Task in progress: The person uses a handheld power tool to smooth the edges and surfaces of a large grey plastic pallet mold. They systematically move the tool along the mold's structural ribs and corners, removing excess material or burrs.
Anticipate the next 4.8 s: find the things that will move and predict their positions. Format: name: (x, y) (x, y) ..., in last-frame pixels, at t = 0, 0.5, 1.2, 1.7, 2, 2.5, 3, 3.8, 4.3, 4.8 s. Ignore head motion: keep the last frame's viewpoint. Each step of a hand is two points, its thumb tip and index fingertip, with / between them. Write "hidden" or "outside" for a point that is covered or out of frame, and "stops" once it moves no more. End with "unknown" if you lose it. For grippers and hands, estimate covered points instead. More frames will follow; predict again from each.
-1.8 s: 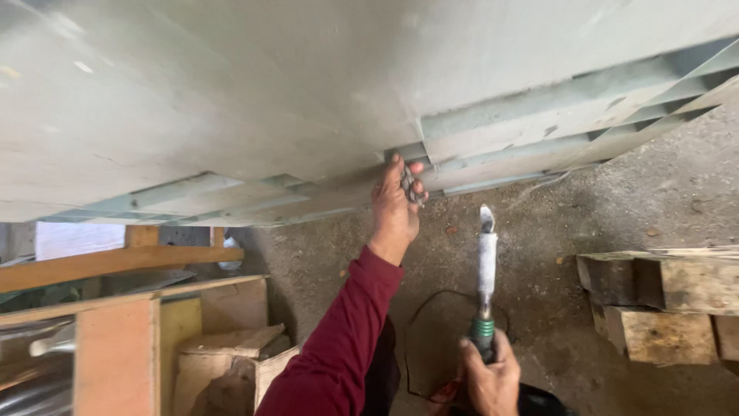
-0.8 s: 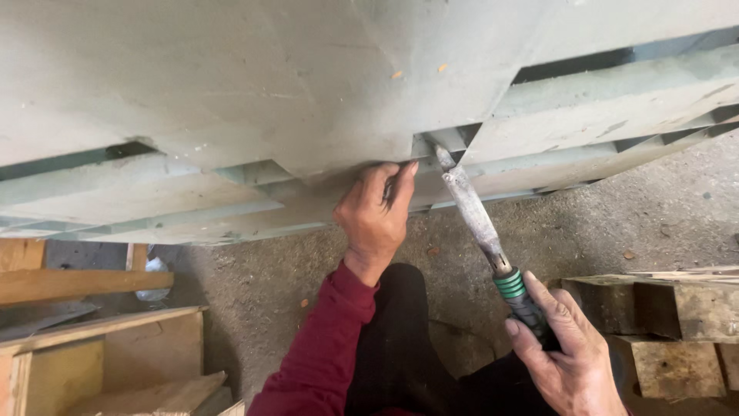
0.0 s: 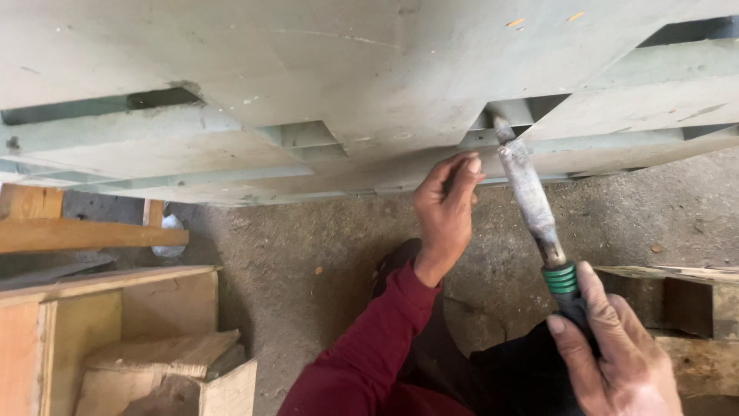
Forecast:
soldering iron with green and black handle: (550, 247) (549, 250) (566, 253) (553, 253) (543, 255) (543, 256) (550, 256) (540, 263) (543, 258) (544, 256)
left hand: (472, 171)/(474, 158) (482, 149)/(458, 117) (513, 174)/(496, 132) (507, 175)/(499, 123) (506, 173)/(498, 124) (503, 175)/(495, 127) (502, 171)/(498, 127) (496, 180)/(492, 129) (493, 179)/(482, 134) (493, 180)/(481, 133)
right hand: (557, 323)/(578, 267) (550, 329)/(583, 272) (571, 336)/(600, 281) (557, 336)/(587, 281) (547, 340)/(579, 285) (544, 337)/(579, 280) (551, 342)/(580, 284) (541, 339)/(571, 280) (548, 339)/(573, 268) (550, 339)/(579, 272)

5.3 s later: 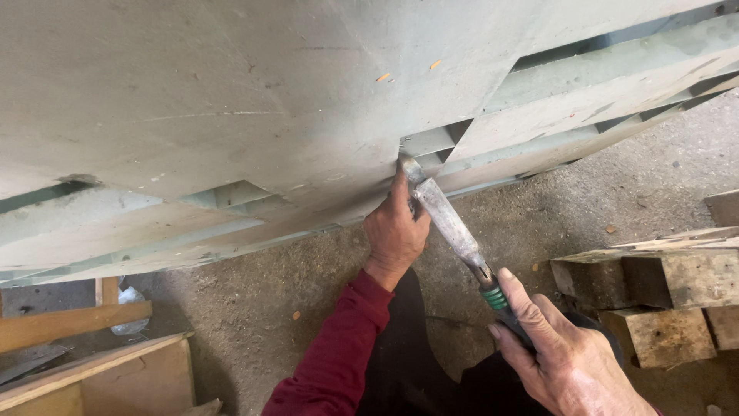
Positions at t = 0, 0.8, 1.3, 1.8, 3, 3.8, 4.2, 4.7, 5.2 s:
soldering iron with green and black handle: (477, 263) (495, 258) (501, 253) (505, 252) (476, 271) (463, 260) (460, 256) (473, 253) (508, 207)
small grey plastic scraps: hidden (413, 203) (415, 203) (415, 201) hidden hidden hidden (397, 209) (386, 189)
left hand: (423, 200)/(398, 159) (430, 191)/(408, 158) (430, 189)/(409, 157) (431, 187)/(409, 155) (420, 195)/(396, 155) (410, 191)/(385, 157) (410, 187)/(384, 153) (417, 194)/(400, 163) (398, 195)/(386, 165)
right hand: (501, 340)/(511, 271) (519, 339)/(523, 274) (535, 337)/(535, 270) (542, 341)/(544, 267) (504, 346)/(506, 289) (479, 321)/(486, 266) (477, 318)/(484, 261) (477, 337)/(482, 294) (575, 255)/(555, 223)

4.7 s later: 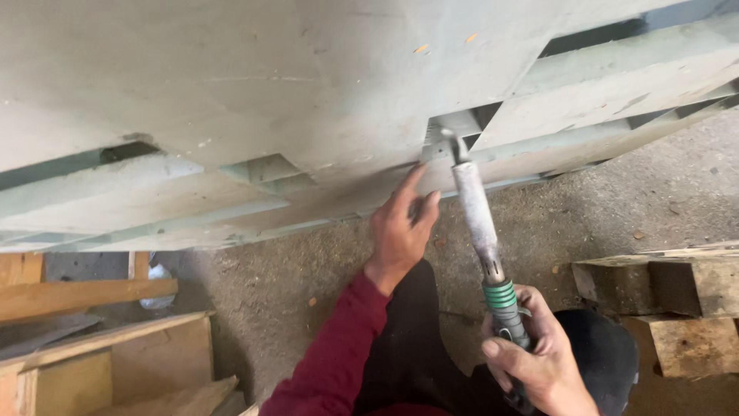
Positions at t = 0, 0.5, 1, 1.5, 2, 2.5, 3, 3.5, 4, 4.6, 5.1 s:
soldering iron with green and black handle: (491, 260) (530, 214) (538, 220) (548, 215) (548, 207) (564, 208) (532, 232) (522, 236) (533, 223) (558, 213) (529, 227)
small grey plastic scraps: (416, 210) (405, 190) (418, 191) hidden hidden hidden hidden hidden hidden hidden hidden
left hand: (436, 197)/(421, 165) (418, 196)/(407, 167) (434, 188)/(430, 166) (459, 190)/(438, 143) (459, 193)/(438, 137) (461, 193)/(441, 141) (461, 193)/(437, 137) (458, 194)/(439, 140) (461, 191)/(439, 132) (461, 194)/(440, 138) (464, 192)/(440, 140)
right hand: (490, 346)/(499, 302) (600, 267)/(580, 234) (600, 292)/(587, 245) (610, 287)/(588, 226) (600, 279)/(588, 221) (619, 276)/(605, 220) (570, 311)/(562, 240) (544, 313)/(543, 240) (578, 306)/(576, 236) (606, 296)/(600, 234) (584, 318)/(576, 248)

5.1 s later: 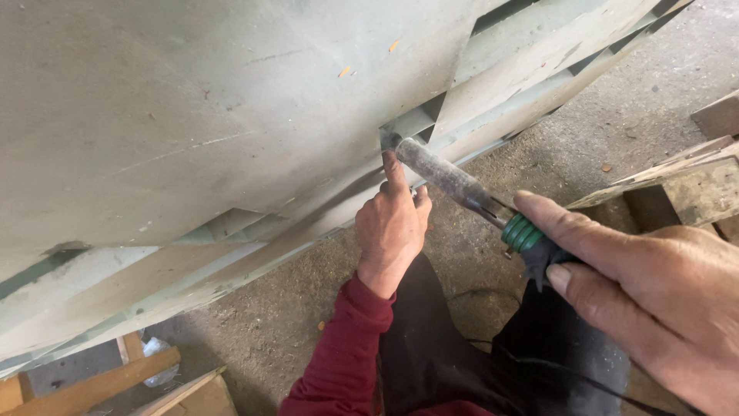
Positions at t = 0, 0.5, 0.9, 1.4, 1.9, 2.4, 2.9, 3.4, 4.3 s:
soldering iron with green and black handle: (492, 209) (490, 226) (489, 231) (488, 229) (462, 261) (409, 261) (417, 268) (410, 260) (421, 256)
left hand: (425, 189)/(385, 148) (422, 190)/(382, 144) (422, 192)/(378, 146) (418, 192)/(381, 148) (337, 238)/(322, 227) (349, 234)/(344, 209) (423, 94)/(421, 93) (457, 132)/(453, 126) (330, 235)/(322, 221)
right hand: (569, 282)/(541, 214) (557, 309)/(532, 232) (550, 313)/(526, 233) (548, 309)/(522, 230) (487, 329)/(484, 271) (424, 315)/(424, 266) (424, 308)/(426, 262) (420, 307)/(422, 262) (468, 292)/(419, 296)

